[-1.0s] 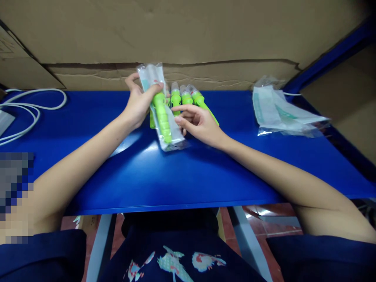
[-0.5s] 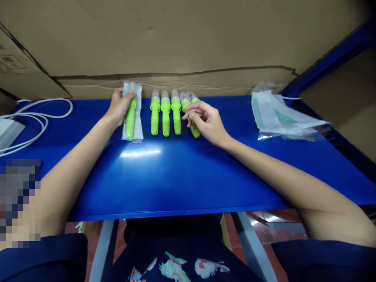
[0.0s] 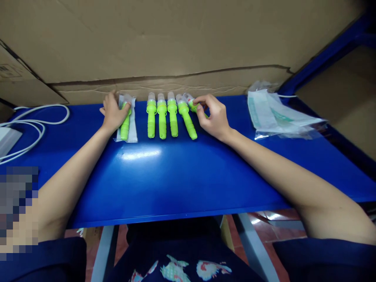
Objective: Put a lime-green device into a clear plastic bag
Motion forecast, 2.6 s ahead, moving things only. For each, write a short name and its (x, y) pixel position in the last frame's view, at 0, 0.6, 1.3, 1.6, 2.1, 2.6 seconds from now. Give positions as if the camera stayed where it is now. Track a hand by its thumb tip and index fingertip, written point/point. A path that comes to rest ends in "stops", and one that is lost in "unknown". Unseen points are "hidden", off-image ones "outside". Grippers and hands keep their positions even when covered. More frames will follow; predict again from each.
right hand: (195, 105)/(191, 105) (192, 111)/(187, 107) (245, 113)/(265, 99) (246, 121)/(256, 107) (248, 121)/(261, 108) (256, 118)/(276, 102)

